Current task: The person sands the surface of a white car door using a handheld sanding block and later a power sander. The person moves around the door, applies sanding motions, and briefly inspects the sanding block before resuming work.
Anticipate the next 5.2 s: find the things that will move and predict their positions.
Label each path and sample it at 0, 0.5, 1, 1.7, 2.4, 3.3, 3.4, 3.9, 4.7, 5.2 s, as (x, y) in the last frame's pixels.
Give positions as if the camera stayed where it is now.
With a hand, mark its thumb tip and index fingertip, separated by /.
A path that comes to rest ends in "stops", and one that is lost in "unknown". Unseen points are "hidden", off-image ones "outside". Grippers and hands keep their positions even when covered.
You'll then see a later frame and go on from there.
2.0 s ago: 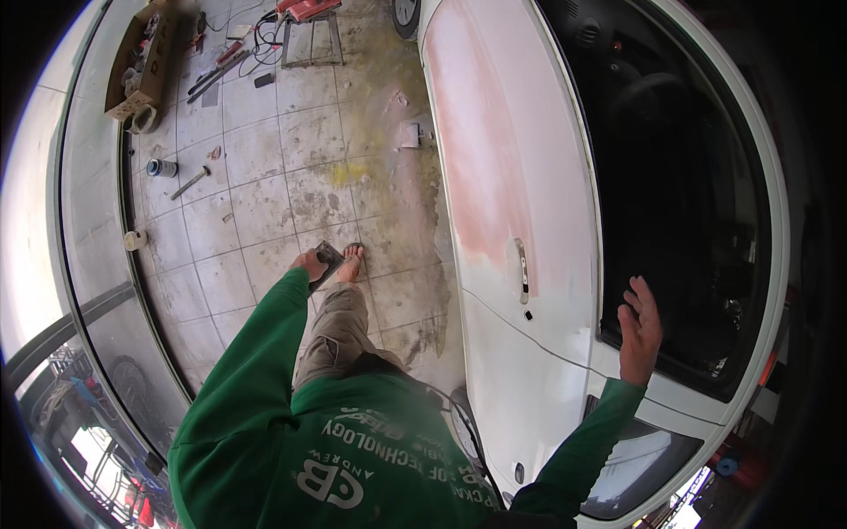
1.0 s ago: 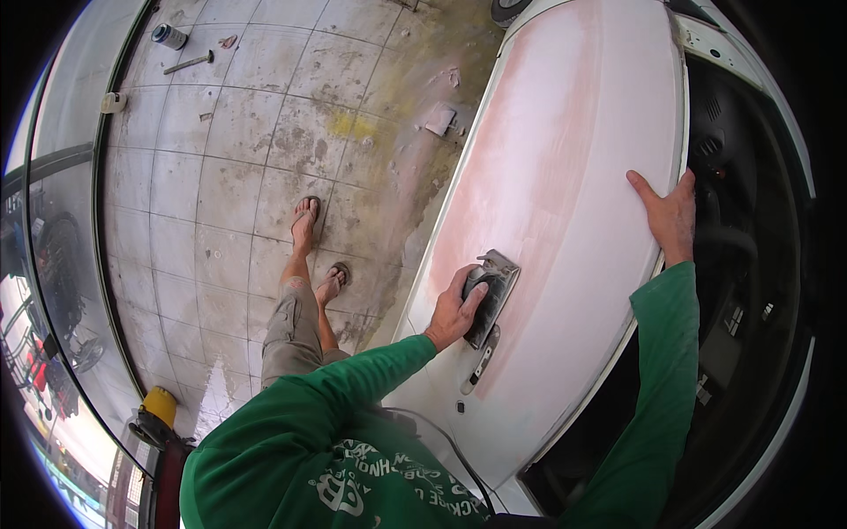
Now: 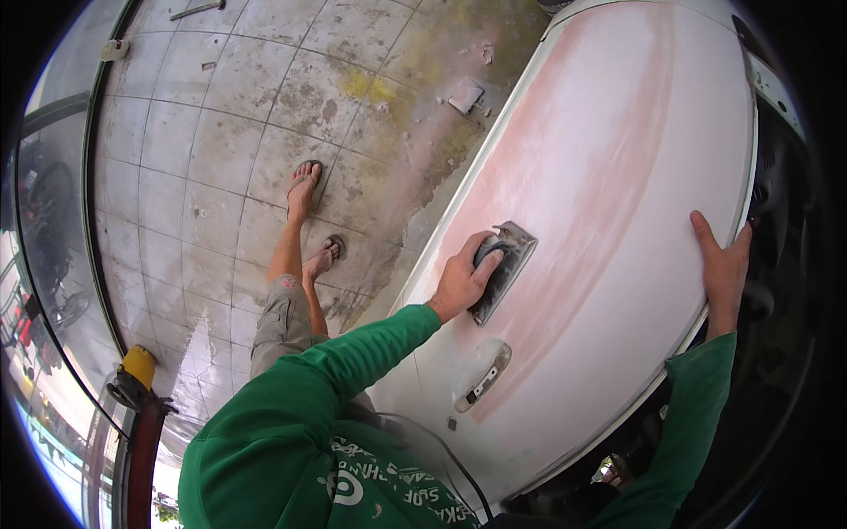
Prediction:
dark handheld sanding block: (500, 270) (514, 239) (527, 207) (511, 304) (589, 155) (541, 246) (530, 261) (507, 290) (524, 134) (549, 96)
left hand: (498, 254)/(490, 233) (514, 217)/(502, 200) (527, 183)/(516, 166) (512, 289)/(515, 259) (584, 136)/(582, 116) (533, 241)/(541, 216) (523, 245)/(530, 221) (500, 280)/(509, 257) (524, 117)/(522, 106) (551, 87)/(548, 77)
right hand: (697, 211)/(733, 214) (698, 213)/(735, 209) (695, 206)/(733, 205) (709, 192)/(724, 196) (717, 188)/(719, 200) (719, 197)/(723, 206) (724, 201)/(727, 208) (725, 203)/(728, 209) (723, 187)/(724, 190) (721, 203)/(724, 209)

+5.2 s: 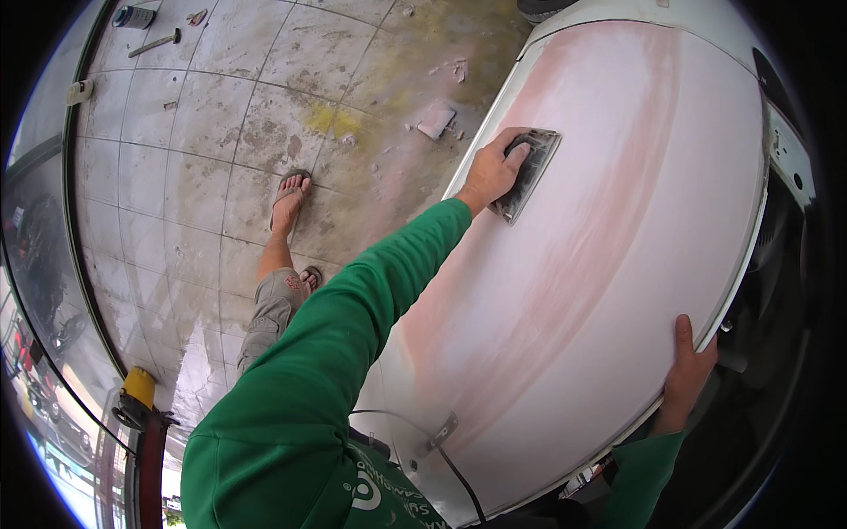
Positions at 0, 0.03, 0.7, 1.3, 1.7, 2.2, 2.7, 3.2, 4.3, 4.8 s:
dark handheld sanding block: (525, 172) (526, 164) (577, 146) (584, 177) (576, 81) (599, 61) (616, 66) (584, 70) (546, 122) (525, 166)
left hand: (528, 164)/(528, 147) (527, 152)/(527, 137) (576, 131)/(573, 118) (580, 164)/(581, 145) (576, 63)/(570, 56) (601, 43)/(593, 35) (620, 53)/(611, 43) (585, 54)/(578, 47) (547, 107)/(543, 94) (529, 156)/(526, 141)
right hand: (685, 316)/(692, 309) (683, 316)/(691, 308) (656, 351)/(677, 340) (650, 373)/(669, 359) (648, 365)/(668, 348) (638, 367)/(668, 345) (643, 360)/(671, 339) (644, 367)/(667, 347) (664, 354)/(681, 338) (677, 335)/(689, 326)

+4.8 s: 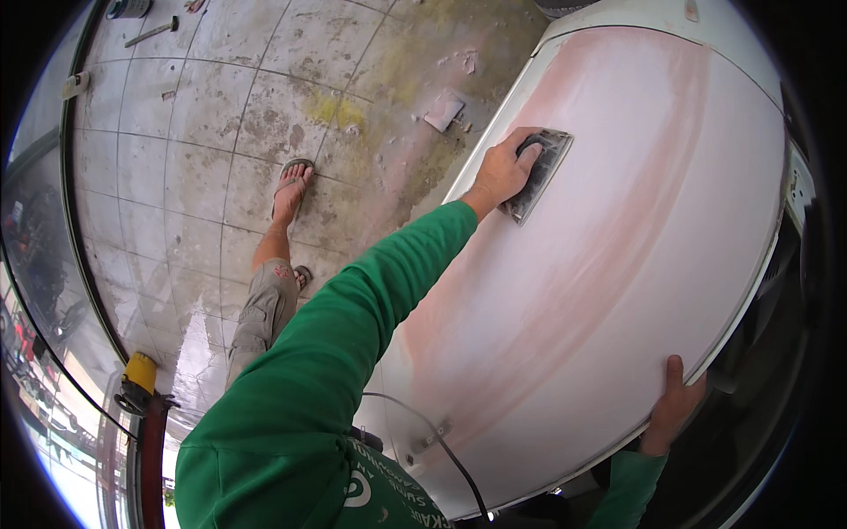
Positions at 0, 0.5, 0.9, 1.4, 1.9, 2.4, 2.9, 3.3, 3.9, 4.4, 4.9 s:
dark handheld sanding block: (535, 172) (486, 269) (438, 376) (458, 374) (468, 380) (488, 347) (574, 211) (586, 240) (554, 228) (520, 313) (470, 385)
left hand: (539, 162)/(537, 145) (484, 257)/(488, 236) (435, 365)/(444, 345) (454, 367)/(465, 345) (464, 360)/(473, 337) (490, 330)/(495, 303) (584, 191)/(584, 169) (589, 219)/(591, 190) (553, 217)/(560, 192) (519, 303)/(530, 277) (470, 380)/(481, 355)
right hand: (673, 358)/(687, 347) (694, 339)/(701, 323) (694, 329)/(704, 312) (697, 327)/(705, 311) (691, 322)/(700, 309) (683, 326)/(688, 313) (683, 330)/(684, 315) (680, 337)/(682, 326) (683, 332)/(688, 322) stops

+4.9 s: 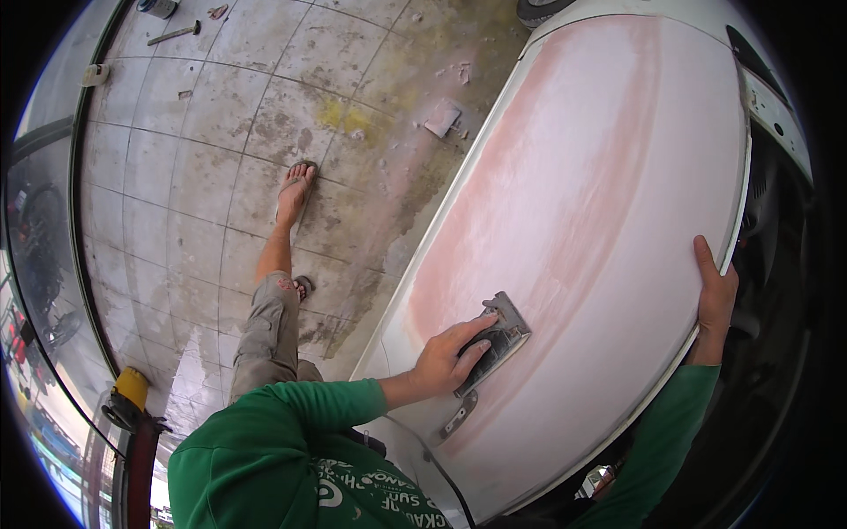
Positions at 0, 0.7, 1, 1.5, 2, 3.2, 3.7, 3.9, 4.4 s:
dark handheld sanding block: (491, 343) (510, 291) (522, 219) (481, 188) (511, 141) (567, 44) (568, 42) (603, 123) (511, 49)
left hand: (490, 337)/(498, 306) (505, 282)/(512, 253) (518, 203)/(517, 182) (485, 177)/(484, 164) (512, 128)/(510, 115) (573, 30)/(565, 27) (566, 23)/(557, 18) (600, 117)/(597, 101) (497, 24)/(516, 30)
right hand: (702, 233)/(704, 239) (706, 237)/(709, 240) (705, 226)/(707, 230) (708, 227)/(709, 229) (711, 236)/(710, 239) (669, 308)/(684, 296) (669, 316)/(686, 300) (673, 302)/(682, 303) (668, 305)/(687, 290)

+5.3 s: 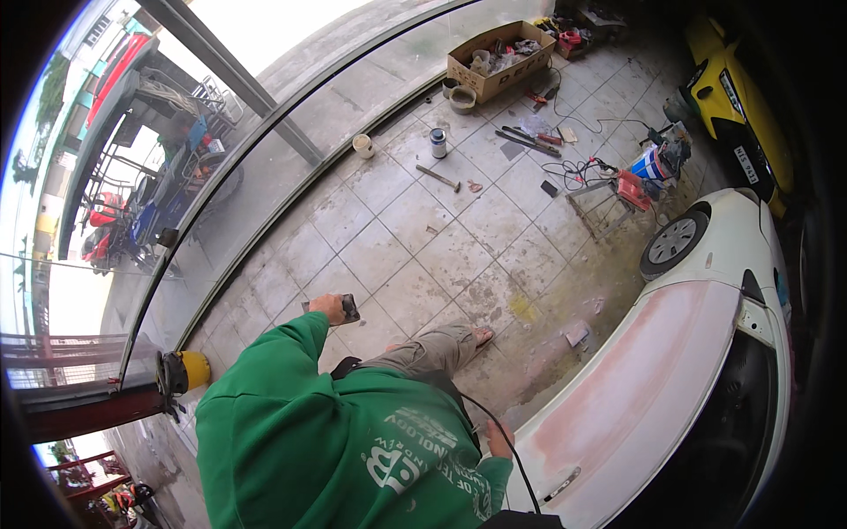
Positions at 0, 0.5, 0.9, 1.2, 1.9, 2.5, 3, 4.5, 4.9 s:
dark handheld sanding block: (339, 309) (316, 284) (324, 206) (308, 194) (352, 167) (434, 70) (482, 26) (712, 96) (699, 117)
left hand: (339, 315)/(335, 305) (317, 279)/(316, 268) (323, 206)/(324, 190) (306, 196)/(311, 180) (351, 158)/(350, 153) (395, 127)/(389, 130) (483, 25)/(480, 22) (709, 100)/(712, 91) (694, 114)/(696, 108)
right hand: (491, 423)/(497, 420) (442, 442)/(441, 440) (441, 371)/(445, 373) (386, 366)/(391, 368) (517, 270)/(514, 276) (540, 140)/(540, 151) (528, 156)/(527, 167) (591, 73)/(579, 77) (572, 27)/(563, 33)

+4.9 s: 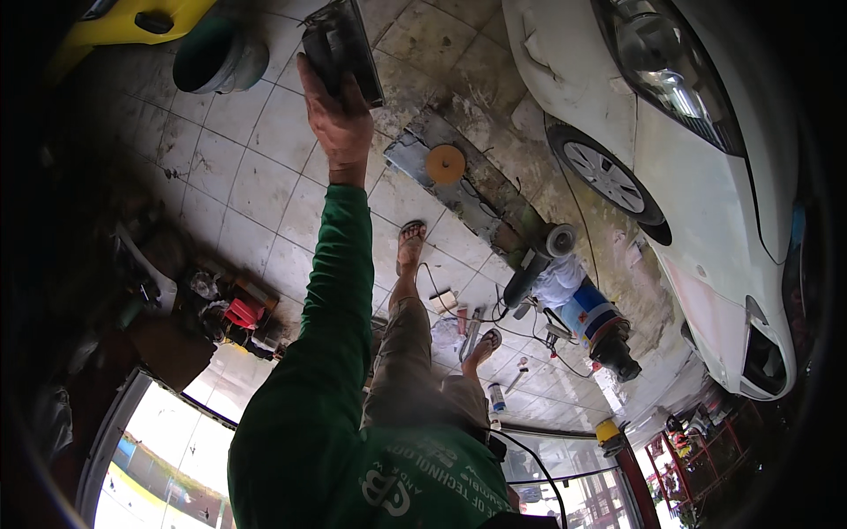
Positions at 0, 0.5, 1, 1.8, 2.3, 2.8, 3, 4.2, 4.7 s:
dark handheld sanding block: (343, 56) (273, 70) (340, 210) (393, 234) (469, 376) (532, 359) (532, 363) (585, 374) (580, 388)
left hand: (341, 83)/(294, 69) (316, 93)/(264, 89) (330, 214)/(333, 218) (378, 242)/(377, 234) (470, 380)/(463, 376) (536, 363)/(529, 354) (538, 365)/(530, 357) (594, 375)/(586, 362) (590, 384)/(577, 381)
right hand: (501, 481)/(506, 475) (504, 450)/(502, 447) (493, 442)/(491, 436) (502, 426)/(497, 421) (518, 431)/(513, 426) (490, 442)/(483, 438) (501, 445)/(494, 440) (557, 415)/(556, 410) (644, 396)/(641, 391)

